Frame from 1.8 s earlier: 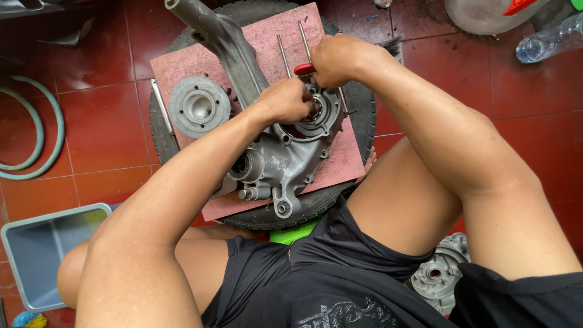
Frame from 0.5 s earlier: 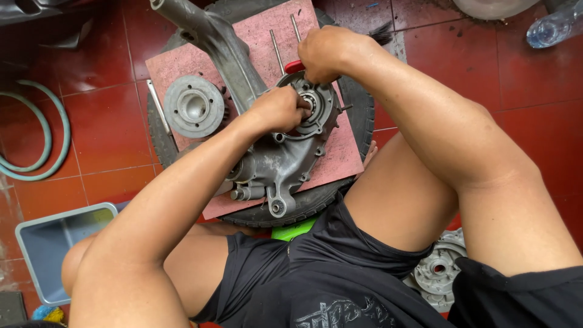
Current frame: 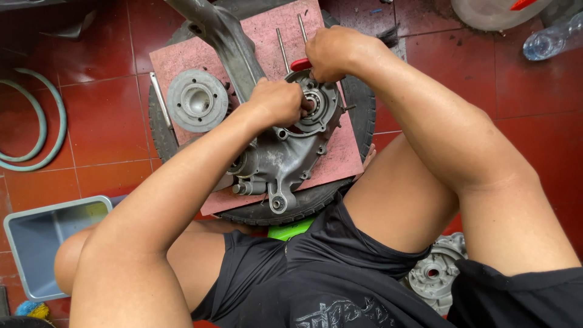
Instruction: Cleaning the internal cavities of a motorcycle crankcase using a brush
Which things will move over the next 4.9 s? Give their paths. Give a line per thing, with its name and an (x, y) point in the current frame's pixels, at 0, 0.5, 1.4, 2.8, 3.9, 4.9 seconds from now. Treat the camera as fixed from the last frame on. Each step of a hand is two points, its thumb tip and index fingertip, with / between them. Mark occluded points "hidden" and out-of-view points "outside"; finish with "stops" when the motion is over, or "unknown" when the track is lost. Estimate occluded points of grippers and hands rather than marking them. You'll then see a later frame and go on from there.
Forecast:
red-handled paintbrush: (343, 51) (342, 52) (345, 51) (343, 52) (276, 79) (282, 67)
grey metal crankcase half: (273, 118) (273, 118) (274, 117) (273, 119) (256, 124) (253, 123)
left hand: (303, 111)/(310, 111) (313, 107)/(312, 110) (313, 106)/(317, 113) (319, 109)/(302, 105) (229, 152)/(231, 128) (234, 168)/(225, 128)
right hand: (315, 69)/(322, 61) (312, 73)/(320, 59) (314, 72)/(321, 58) (319, 67)/(320, 62) (264, 89)/(263, 84) (278, 77)/(266, 61)

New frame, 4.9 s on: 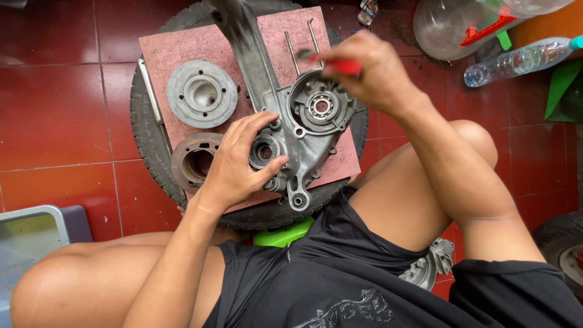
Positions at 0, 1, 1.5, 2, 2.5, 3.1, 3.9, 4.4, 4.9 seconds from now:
red-handled paintbrush: (330, 64) (332, 99) (336, 73) (314, 85) (312, 89) (322, 90) (318, 99) (308, 114) (297, 122)
left hand: (288, 159)/(276, 117) (286, 157)/(276, 117) (285, 157)/(276, 117) (285, 158)/(275, 117) (284, 158)/(274, 118) (283, 159)/(273, 118) (251, 126)/(260, 115) (251, 128)/(257, 123) (250, 127)/(254, 123)
right hand: (323, 73)/(315, 56) (320, 111)/(325, 112) (317, 72)/(323, 66) (303, 92)/(304, 83) (297, 96)/(310, 93) (306, 87)/(317, 95) (316, 101)/(312, 95) (291, 107)/(287, 104) (275, 124)/(272, 118)

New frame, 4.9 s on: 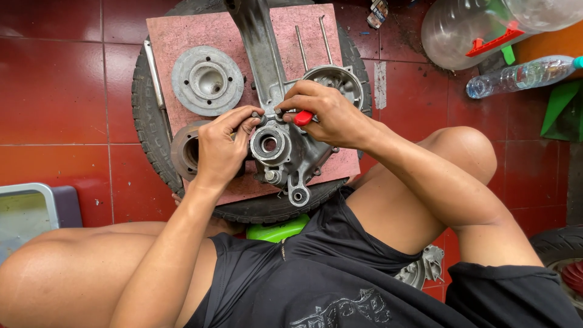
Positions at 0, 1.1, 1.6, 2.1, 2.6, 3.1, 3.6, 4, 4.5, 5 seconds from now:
red-handled paintbrush: (306, 117) (321, 145) (360, 168) (342, 189) (350, 145) (337, 132) (342, 123) (342, 153) (357, 145) (357, 143)
left hand: (258, 117)/(263, 114) (276, 161)/(268, 150) (281, 161)/(267, 151) (280, 160)/(269, 147) (283, 202)/(249, 141) (294, 212)/(277, 207) (275, 206)/(263, 184) (247, 181)/(241, 174) (277, 188)/(259, 174) (276, 179)/(277, 171)
right hand: (284, 117)/(280, 110) (324, 156)/(312, 140) (344, 178)/(355, 177) (333, 195)/(339, 192) (343, 141)/(352, 144) (329, 127)/(341, 132) (335, 116)/(345, 120) (342, 155)/(348, 144) (361, 140)/(366, 135) (360, 136)/(365, 133)

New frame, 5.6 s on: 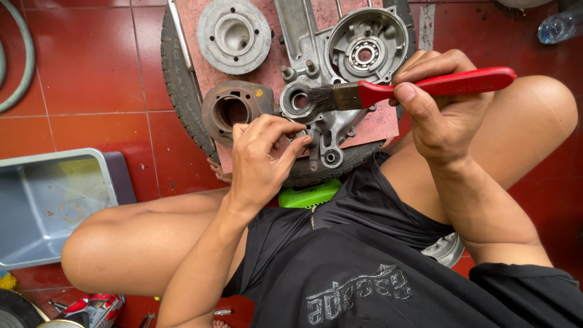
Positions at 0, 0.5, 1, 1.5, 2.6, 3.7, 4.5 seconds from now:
red-handled paintbrush: (395, 91) (394, 91) (392, 92) (392, 95) (377, 118) (387, 95) (395, 121)
left hand: (309, 138)/(302, 129) (308, 139)/(306, 127) (296, 138)/(310, 126) (315, 137)/(298, 131) (304, 142)/(301, 129) (307, 146)/(308, 123) (484, 270)/(453, 281)
right hand: (401, 82)/(406, 79) (398, 82)/(403, 79) (398, 85)/(402, 80) (397, 87)/(402, 84) (361, 126)/(365, 119) (371, 95)/(380, 93) (385, 131)/(386, 117)

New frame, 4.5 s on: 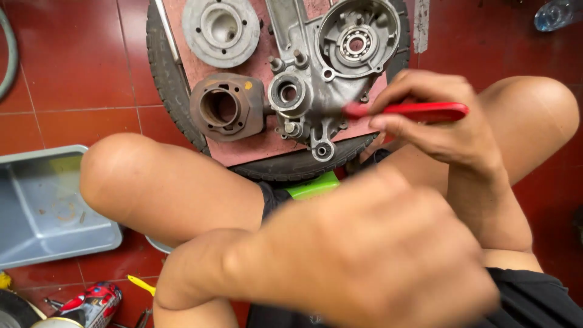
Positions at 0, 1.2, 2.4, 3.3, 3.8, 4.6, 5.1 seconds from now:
red-handled paintbrush: (383, 111) (417, 111) (443, 68) outside outside outside outside
left hand: (463, 267)/(434, 277) (313, 81)/(319, 80) (321, 77)/(333, 73) (310, 79)/(315, 70) (308, 80)/(312, 68) stops
right hand: (371, 122)/(373, 108) (394, 114)/(389, 113) (433, 66)/(425, 76) outside unknown

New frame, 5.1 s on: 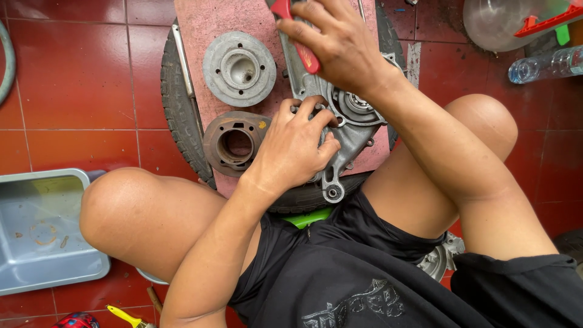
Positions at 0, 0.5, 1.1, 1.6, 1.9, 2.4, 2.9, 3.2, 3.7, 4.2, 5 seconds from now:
red-handled paintbrush: (291, 27) (303, 21) (318, 14) (336, 25) (348, 43) (380, 45) (395, 39) (385, 58) (382, 58) (362, 84) (361, 88)

